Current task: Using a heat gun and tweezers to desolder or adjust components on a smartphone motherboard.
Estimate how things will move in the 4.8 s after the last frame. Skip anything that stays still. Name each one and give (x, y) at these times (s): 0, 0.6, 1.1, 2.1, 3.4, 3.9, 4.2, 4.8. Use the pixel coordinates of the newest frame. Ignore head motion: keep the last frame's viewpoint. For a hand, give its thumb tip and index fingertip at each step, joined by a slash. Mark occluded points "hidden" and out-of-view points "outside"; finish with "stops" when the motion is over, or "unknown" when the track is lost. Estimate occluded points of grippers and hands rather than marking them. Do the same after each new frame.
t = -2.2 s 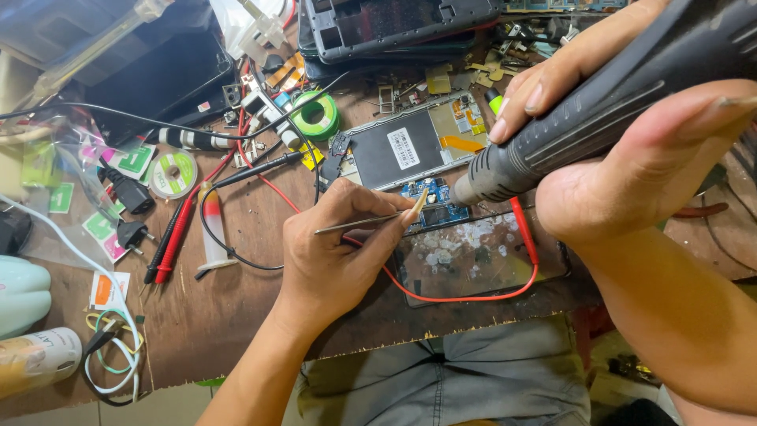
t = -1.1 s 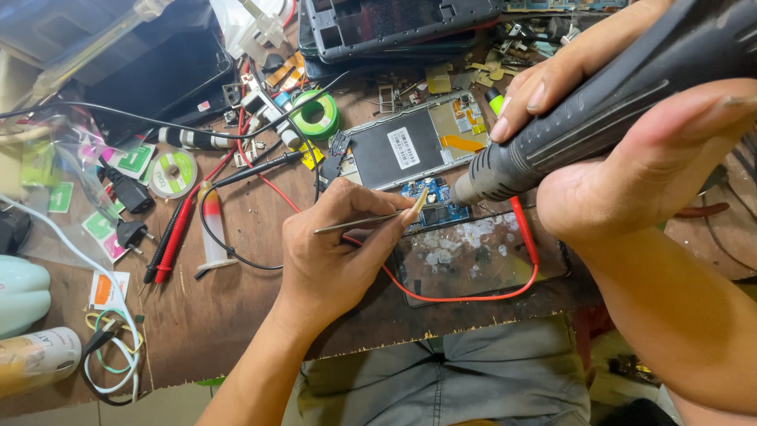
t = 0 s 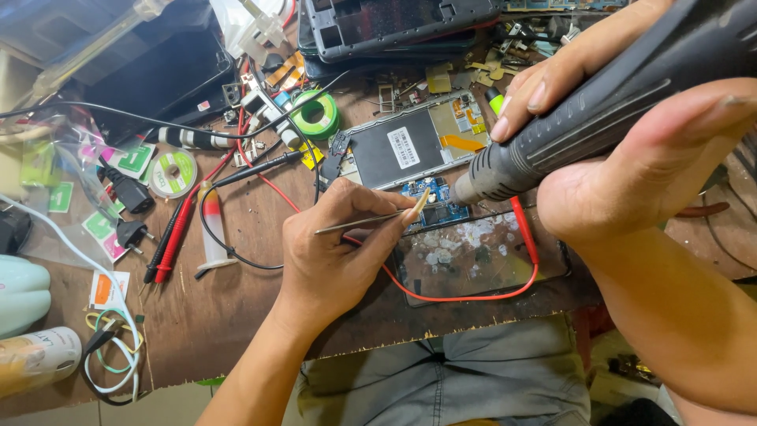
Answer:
black hot air gun: (603, 108) (601, 108) (601, 109) (604, 107) (609, 107) (617, 100) (622, 99) (634, 97)
metal tweezers: (371, 219) (372, 219) (373, 220) (369, 218) (366, 214) (362, 209) stops
left hand: (410, 214)/(389, 217) (410, 213)/(392, 218) (410, 210)/(393, 218) (405, 213)/(388, 218) (405, 207)/(387, 214) (398, 200)/(373, 208) (393, 200)/(370, 206) (399, 203)/(371, 200)
right hand: (715, 86)/(609, 77) (707, 89)/(607, 83) (702, 89)/(612, 78) (711, 86)/(596, 92) (724, 78)/(573, 110) (714, 75)/(562, 105) (719, 100)/(542, 115) (748, 66)/(614, 86)

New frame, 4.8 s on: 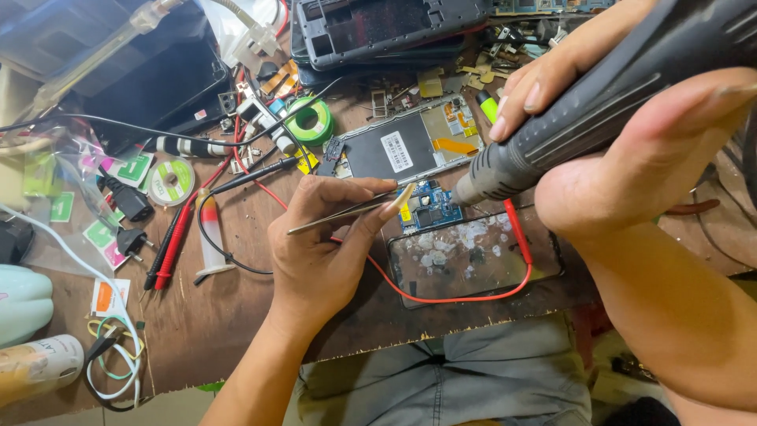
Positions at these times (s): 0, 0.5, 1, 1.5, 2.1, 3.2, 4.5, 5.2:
metal tweezers: (352, 209) (359, 205) (375, 209) (376, 208) (377, 208) (379, 215) stops
left hand: (390, 207)/(362, 205) (399, 203)/(375, 200) (410, 207)/(390, 210) stops
right hand: (696, 74)/(588, 90) (708, 58)/(591, 88) (705, 59)/(600, 70) (702, 64)/(619, 56) (699, 68)/(618, 59) (694, 79)/(640, 56) (688, 75)/(637, 58) (685, 79)/(640, 60)

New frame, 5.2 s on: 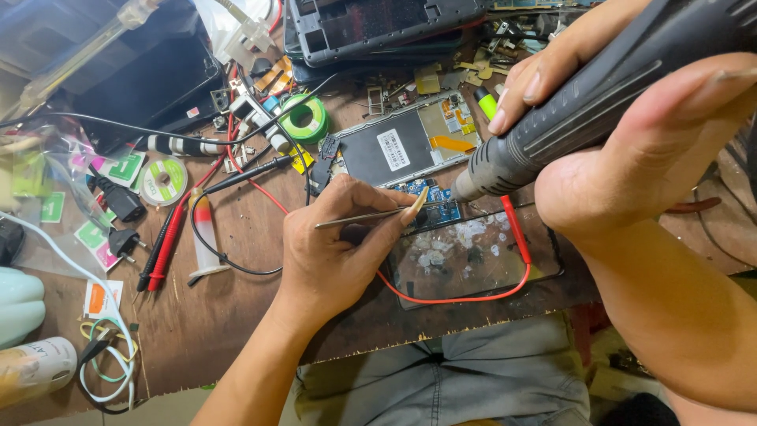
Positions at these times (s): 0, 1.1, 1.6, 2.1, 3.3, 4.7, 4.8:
right hand: (694, 77)/(644, 56) (688, 73)/(647, 57) (690, 68)/(633, 52) (689, 76)/(642, 61) (689, 75)/(631, 59) (679, 74)/(637, 62) (682, 70)/(614, 54)

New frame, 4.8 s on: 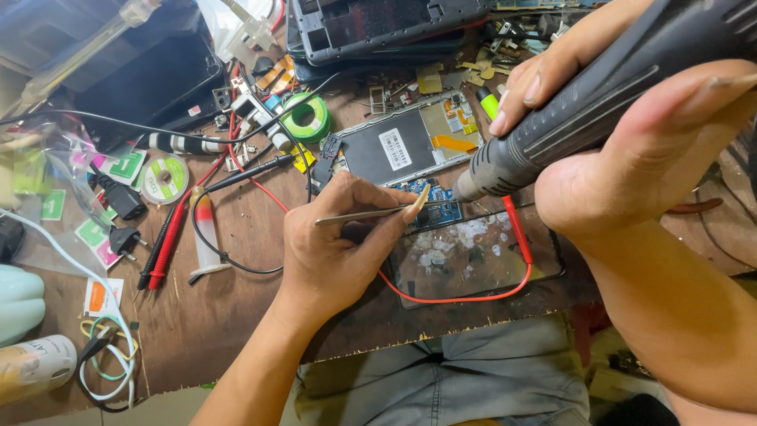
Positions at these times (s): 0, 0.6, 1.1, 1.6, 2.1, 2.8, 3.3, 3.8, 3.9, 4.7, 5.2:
metal tweezers: (375, 213) (376, 213) (377, 213) (377, 212) (376, 213) (376, 213) (376, 213) (376, 212) (376, 212) (374, 213) (354, 209)
left hand: (411, 209)/(391, 212) (410, 209)/(390, 215) (411, 209)/(391, 215) (412, 210)/(391, 213) (410, 208)/(392, 211) (410, 208)/(393, 213) (411, 207)/(391, 211) (411, 208)/(391, 212) (411, 209)/(391, 212) (410, 209)/(392, 209) (393, 206)/(365, 203)
right hand: (692, 69)/(620, 53) (689, 75)/(647, 54) (687, 81)/(645, 61) (691, 80)/(649, 61) (687, 81)/(647, 64) (683, 83)/(649, 62) (686, 80)/(647, 63) (697, 85)/(654, 63) (694, 77)/(648, 65) (683, 84)/(633, 71) (731, 86)/(570, 104)

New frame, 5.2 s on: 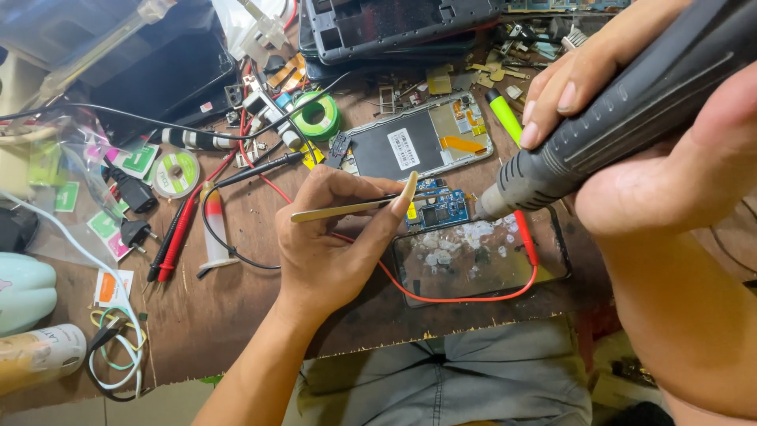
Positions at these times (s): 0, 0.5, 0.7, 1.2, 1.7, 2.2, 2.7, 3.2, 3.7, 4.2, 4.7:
metal tweezers: (363, 206) (365, 210) (366, 209) (369, 210) (371, 210) (372, 211) (379, 215) (382, 217) (385, 219) (384, 218) (381, 224)
left hand: (402, 204)/(375, 200) (403, 203)/(382, 204) (404, 203)/(385, 202) (407, 204)/(386, 204) (407, 202)/(386, 206) (408, 203)/(387, 204) (413, 210)/(399, 207) (416, 213)/(398, 215) (418, 215)/(403, 220) (419, 214)/(404, 218) (415, 219)/(397, 222)
right hand: (745, 89)/(582, 106) (738, 83)/(568, 113) (742, 80)/(567, 117) (742, 78)/(568, 123) (743, 85)/(572, 121) (755, 88)/(575, 123) (753, 80)/(570, 114) (738, 85)/(581, 111) (707, 87)/(567, 115) (699, 89)/(569, 119) (710, 70)/(586, 101)

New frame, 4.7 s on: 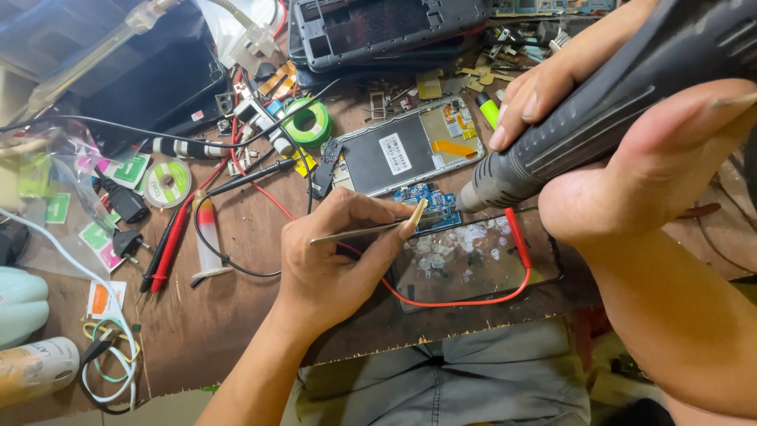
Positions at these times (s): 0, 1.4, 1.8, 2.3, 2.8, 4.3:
right hand: (686, 76)/(572, 104) (689, 85)/(550, 111) (685, 89)/(545, 115) (683, 96)/(546, 118) (688, 96)/(546, 115) (691, 91)/(565, 118)

